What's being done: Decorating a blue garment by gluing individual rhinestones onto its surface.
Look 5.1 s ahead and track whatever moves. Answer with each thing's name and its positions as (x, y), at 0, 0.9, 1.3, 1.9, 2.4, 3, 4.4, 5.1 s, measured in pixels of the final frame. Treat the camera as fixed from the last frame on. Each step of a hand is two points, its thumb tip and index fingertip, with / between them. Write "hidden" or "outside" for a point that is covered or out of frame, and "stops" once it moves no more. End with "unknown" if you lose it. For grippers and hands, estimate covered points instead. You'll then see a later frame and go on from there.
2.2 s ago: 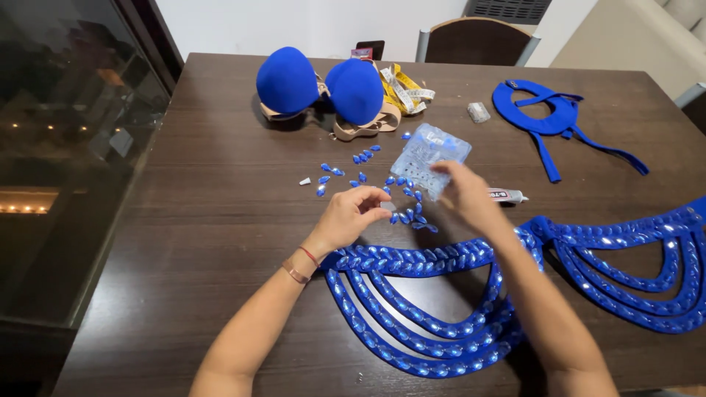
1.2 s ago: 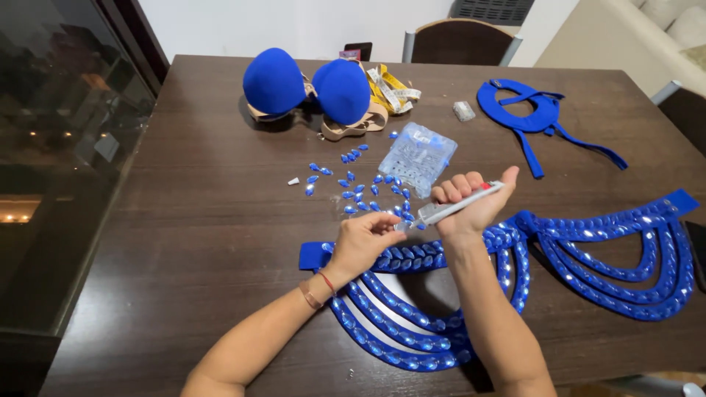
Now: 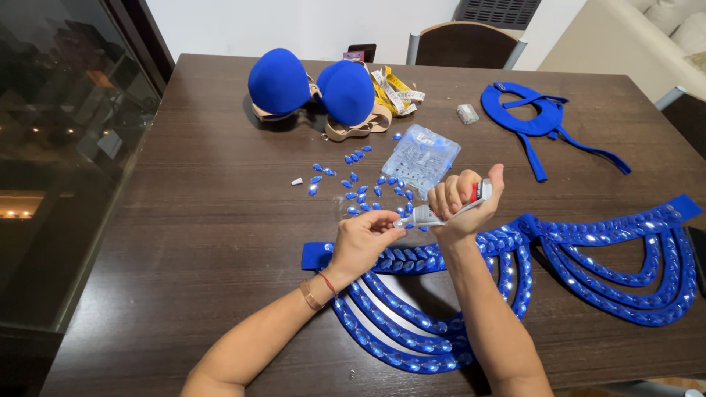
glue tube: (447, 208) (448, 207) (462, 164) (471, 199) stops
blue teardrop rhinestone: (398, 223) (398, 221) (390, 212) (384, 208) (380, 204) (352, 217) (324, 256) (325, 259)
left hand: (405, 231)/(398, 217) (403, 229)/(395, 214) (395, 220)/(385, 204) (390, 217)/(379, 199) (381, 214)/(372, 196) (334, 202)/(328, 179) (324, 263)/(316, 252) (326, 266)/(320, 257)
right hand: (501, 170)/(466, 200) (504, 170)/(468, 200) (444, 157)/(460, 170) (395, 201)/(377, 200) (386, 200)/(378, 192) (351, 231)/(367, 191) (376, 253)/(388, 199) (341, 275)/(324, 258)

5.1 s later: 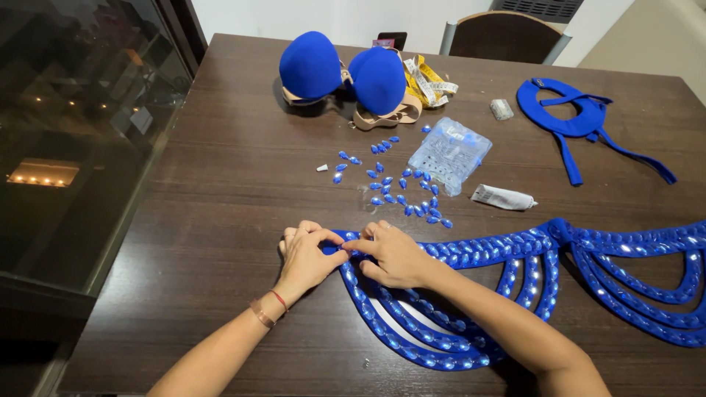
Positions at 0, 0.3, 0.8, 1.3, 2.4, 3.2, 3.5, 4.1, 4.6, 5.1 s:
glue tube: (503, 197) (503, 197) (503, 197) (498, 197) (602, 172) (601, 188) (573, 187) (456, 208) (501, 206) (500, 219)
blue teardrop rhinestone: hidden hidden hidden hidden hidden hidden hidden (421, 191) (419, 214) (432, 230)
left hand: (347, 254)/(341, 245) (333, 247)/(335, 242) (328, 245)/(325, 238) (356, 267)/(348, 246) (431, 182)/(427, 180) (435, 171)/(432, 175) (444, 170)/(436, 174) (411, 200)/(418, 188) (418, 220)/(420, 207) (433, 237)/(437, 220)
right hand: (361, 264)/(345, 246) (362, 261)/(344, 244) (358, 248)/(369, 240) (488, 186)/(493, 184) (607, 167)/(602, 160) (652, 167)/(617, 180) (638, 163)/(582, 173) (465, 168)/(430, 186) (546, 167)/(504, 199) (541, 183)/(507, 215)

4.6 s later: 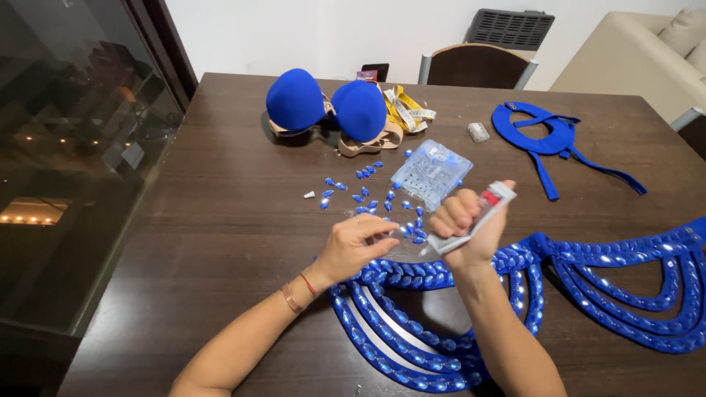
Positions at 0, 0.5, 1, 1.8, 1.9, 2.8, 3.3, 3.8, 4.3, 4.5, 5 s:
blue teardrop rhinestone: (396, 233) (410, 248) (411, 248) (411, 250) (411, 250) (347, 224) (364, 249) (361, 238) (354, 243) (334, 242) (331, 261)
left hand: (396, 239)/(397, 226) (411, 254)/(413, 238) (412, 254)/(414, 238) (414, 255)/(416, 238) (413, 254)/(415, 238) (349, 230)/(348, 218) (358, 246)/(360, 248) (353, 245)/(341, 237) (346, 244)/(356, 230) (328, 249)/(332, 237) (324, 266)/(329, 257)
right hand: (511, 183)/(475, 215) (507, 198)/(478, 230) (503, 198)/(475, 233) (507, 198)/(478, 233) (509, 198)/(480, 234) (459, 203)/(481, 212) (366, 271)/(355, 206) (364, 254)/(356, 198) (360, 252)/(346, 206) (360, 250)/(355, 200) (368, 267)/(364, 233)

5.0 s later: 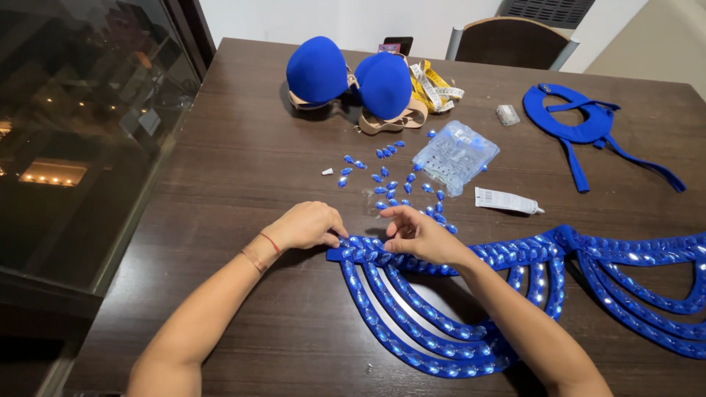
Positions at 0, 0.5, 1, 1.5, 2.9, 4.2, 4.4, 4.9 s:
left hand: (338, 246)/(344, 237) (339, 245)/(348, 234) (335, 273)/(344, 215) (332, 264)/(341, 216) (333, 258)/(342, 214) (405, 247)/(377, 257) (391, 224)/(377, 230) (433, 215)/(424, 211)
right hand: (384, 250)/(381, 215) (376, 248)/(366, 216) (349, 228)/(343, 219) (341, 228)/(336, 214) (352, 252)/(343, 211) (437, 206)/(444, 203) (432, 228)/(440, 219) (437, 216)/(439, 210)

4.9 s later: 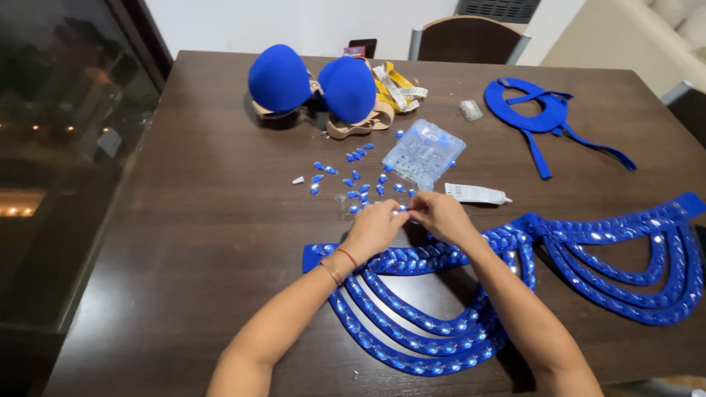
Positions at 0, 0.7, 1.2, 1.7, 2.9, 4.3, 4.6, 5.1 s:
glue tube: (477, 194) (472, 194) (478, 175) (456, 212) (453, 211) (465, 190) stops
blue teardrop rhinestone: (410, 214) (398, 201) (391, 224) (393, 234) (397, 232) (339, 203) (336, 215) (333, 221)
left hand: (406, 214)/(397, 211) (399, 204)/(394, 196) (394, 232)/(388, 218) (397, 242)/(389, 229) (399, 241)/(392, 227) (341, 207)/(335, 201) (338, 218)/(332, 212) (327, 229)/(306, 207)
right hand: (410, 215)/(411, 208) (475, 198)/(461, 178) (473, 177)/(480, 163) (502, 186)/(462, 211) (499, 186)/(456, 213) (384, 202)/(392, 167) (337, 226)/(347, 181) (335, 221)/(343, 183)

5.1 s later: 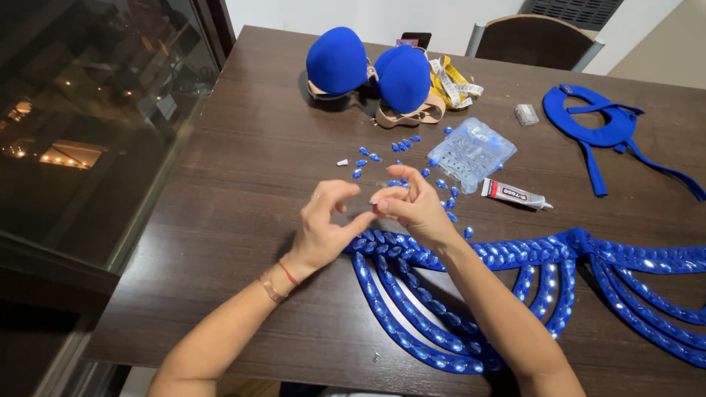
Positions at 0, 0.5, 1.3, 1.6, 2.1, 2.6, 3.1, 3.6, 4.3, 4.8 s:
blue teardrop rhinestone: (375, 206) (368, 221) (345, 241) (346, 242) (346, 245) (349, 244) (350, 245) (349, 246) (349, 246) hidden
left hand: (372, 211)/(356, 187) (354, 222)/(362, 222) (343, 247)/(338, 240) (347, 248)/(340, 242) (345, 251)/(341, 243) (347, 246)/(329, 227) (352, 244)/(334, 226) (347, 240)/(331, 226) (349, 234)/(331, 224) (362, 256)/(361, 221)
right hand: (379, 206)/(390, 171) (372, 218)/(375, 191) (364, 263)/(358, 235) (364, 262)/(355, 235) (348, 248)/(352, 235) (349, 248)/(350, 234) (362, 220)/(356, 222) (362, 220)/(356, 221) (363, 219)/(357, 220) (401, 286)/(407, 237)

